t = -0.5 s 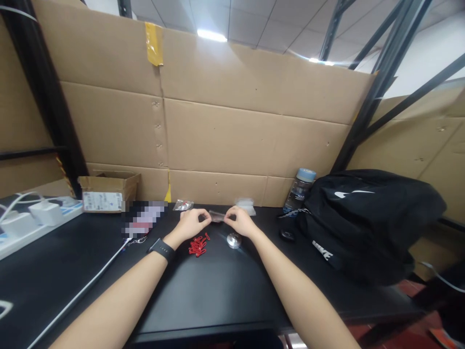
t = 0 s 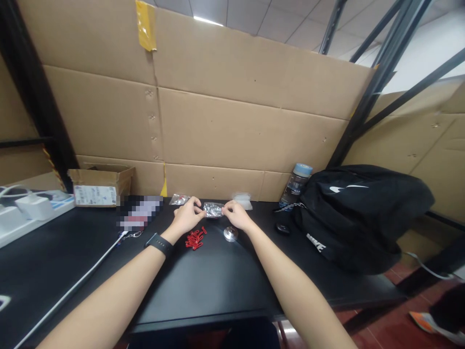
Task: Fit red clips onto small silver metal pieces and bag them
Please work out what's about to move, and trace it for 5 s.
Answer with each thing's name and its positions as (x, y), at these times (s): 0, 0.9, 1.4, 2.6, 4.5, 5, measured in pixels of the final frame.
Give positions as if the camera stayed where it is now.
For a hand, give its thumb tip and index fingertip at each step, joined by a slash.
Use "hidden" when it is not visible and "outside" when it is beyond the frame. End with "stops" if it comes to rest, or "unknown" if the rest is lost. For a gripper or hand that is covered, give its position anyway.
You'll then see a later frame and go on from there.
small clear plastic bag: (213, 209) (211, 210) (210, 213) (211, 211) (198, 200) (198, 200)
left hand: (205, 212)/(202, 206) (204, 213)/(204, 213) (199, 212)/(203, 212) (208, 221)/(216, 214) unknown
right hand: (222, 209)/(222, 215) (219, 211)/(215, 205) (223, 212)/(217, 210) (227, 216)/(218, 210) (245, 209)/(244, 208) (248, 201)/(246, 203)

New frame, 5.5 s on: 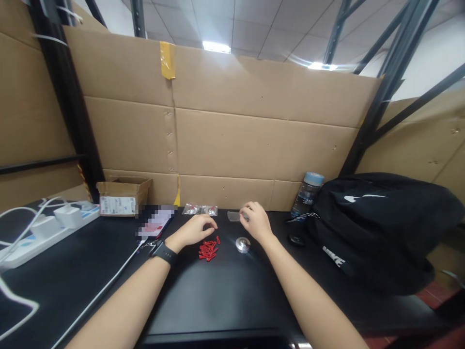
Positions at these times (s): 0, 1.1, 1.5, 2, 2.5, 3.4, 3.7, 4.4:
round silver metal piece: (243, 243) (242, 242) (241, 241) (239, 215) (225, 219) (227, 222) stops
left hand: (214, 229)/(217, 230) (218, 238)/(219, 239) (219, 225)/(219, 227) (223, 218)/(222, 219) (225, 219)/(226, 221) (225, 220)/(225, 221) (224, 217)/(225, 218) (220, 224)/(220, 225)
right hand: (243, 214)/(240, 214) (244, 255)/(239, 241) (245, 255)/(238, 239) (235, 228)/(237, 212) (224, 229)/(229, 215) (229, 221)/(227, 222) (230, 223)/(229, 225) (233, 227)/(231, 226)

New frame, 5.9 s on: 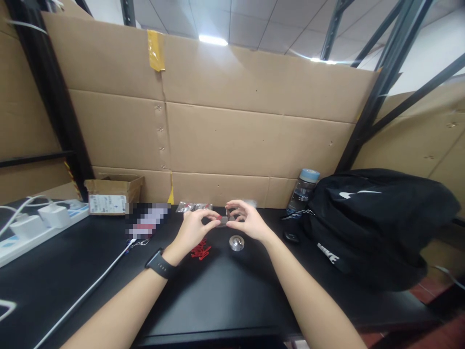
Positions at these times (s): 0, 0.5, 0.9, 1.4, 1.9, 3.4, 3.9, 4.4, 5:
round silver metal piece: hidden hidden hidden hidden hidden (196, 226) (202, 221) (219, 217) hidden
round silver metal piece: (227, 215) (220, 218) (218, 219) (217, 216) (219, 217) (217, 240) (216, 235) (223, 217) (224, 215)
left hand: (220, 221)/(220, 218) (217, 217)/(219, 219) (215, 218)/(217, 218) (215, 216)/(216, 217) (215, 212)/(217, 215) (193, 221)/(196, 225) (197, 219)/(198, 222) (217, 215)/(217, 217) (217, 216)/(219, 211)
right hand: (228, 226)/(228, 206) (219, 229)/(223, 213) (217, 228)/(220, 214) (220, 217)/(220, 217) (223, 219)/(221, 221) (224, 239)/(217, 237) (221, 232)/(222, 235) (222, 215)/(225, 216) (223, 220)/(223, 206)

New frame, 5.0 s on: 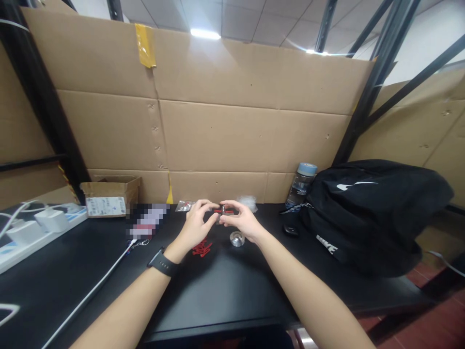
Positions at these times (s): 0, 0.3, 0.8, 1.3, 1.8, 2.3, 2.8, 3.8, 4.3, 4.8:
round silver metal piece: (223, 212) (240, 205) (241, 204) (228, 224) (226, 223) (224, 222) (220, 223) hidden hidden hidden
left hand: (216, 213)/(218, 209) (213, 226)/(216, 225) (216, 232)/(222, 226) (211, 231)/(219, 227) (202, 232)/(216, 231) (199, 234)/(216, 234) (200, 235)/(219, 235) (203, 235)/(220, 236) (200, 225)/(216, 216) (209, 220)/(210, 222)
right hand: (222, 217)/(222, 203) (234, 205)/(236, 194) (233, 212)/(234, 195) (225, 236)/(222, 220) (220, 236)/(221, 223) (218, 231)/(221, 218) (219, 230)/(220, 218) (222, 217)/(224, 210) (225, 215)/(222, 212) (224, 219)/(224, 220)

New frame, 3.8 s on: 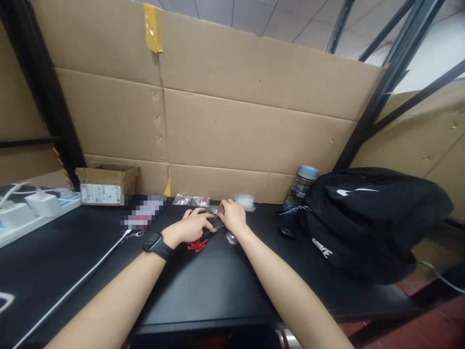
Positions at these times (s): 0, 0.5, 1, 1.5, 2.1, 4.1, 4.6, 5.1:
small clear plastic bag: (216, 216) (217, 216) (215, 211) (217, 209) (216, 213) (216, 207) (218, 202) (218, 202)
left hand: (199, 230)/(216, 233) (197, 220)/(214, 212) (207, 215)/(207, 217) (207, 214)/(206, 210) (211, 223)/(214, 213) (191, 206)/(194, 204) (193, 208)/(196, 205) (194, 208)/(198, 205)
right hand: (220, 214)/(222, 207) (224, 212)/(220, 208) (222, 215)/(222, 216) (228, 210)/(227, 199) (223, 219)/(219, 212) (225, 213)/(217, 209) (240, 211)/(234, 212) (252, 218)/(246, 214)

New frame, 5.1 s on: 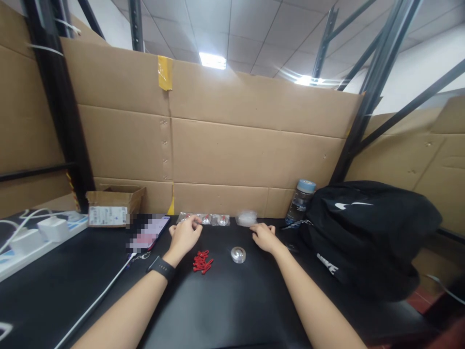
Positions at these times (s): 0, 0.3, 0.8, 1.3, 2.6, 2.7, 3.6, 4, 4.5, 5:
small clear plastic bag: hidden (247, 219) (248, 212) (244, 209) (222, 237) (222, 237) (222, 237) hidden hidden hidden
round silver metal piece: (238, 254) (238, 254) (238, 254) (238, 254) (236, 253) (236, 253) (225, 230) stops
left hand: (198, 227)/(201, 224) (199, 228)/(202, 225) (201, 230)/(205, 228) (202, 229)/(206, 228) (211, 261)/(209, 268) (211, 261)/(209, 267) (219, 229)/(220, 232) (221, 228)/(223, 231) (221, 230)/(224, 231) (220, 228)/(220, 229)
right hand: (255, 234)/(248, 230) (256, 230)/(250, 226) (254, 226)/(248, 218) (252, 224)/(247, 212) (239, 264)/(231, 249) (239, 263)/(231, 247) (226, 240)/(229, 223) (223, 240)/(227, 223) (224, 239)/(228, 223) (226, 234)/(231, 223)

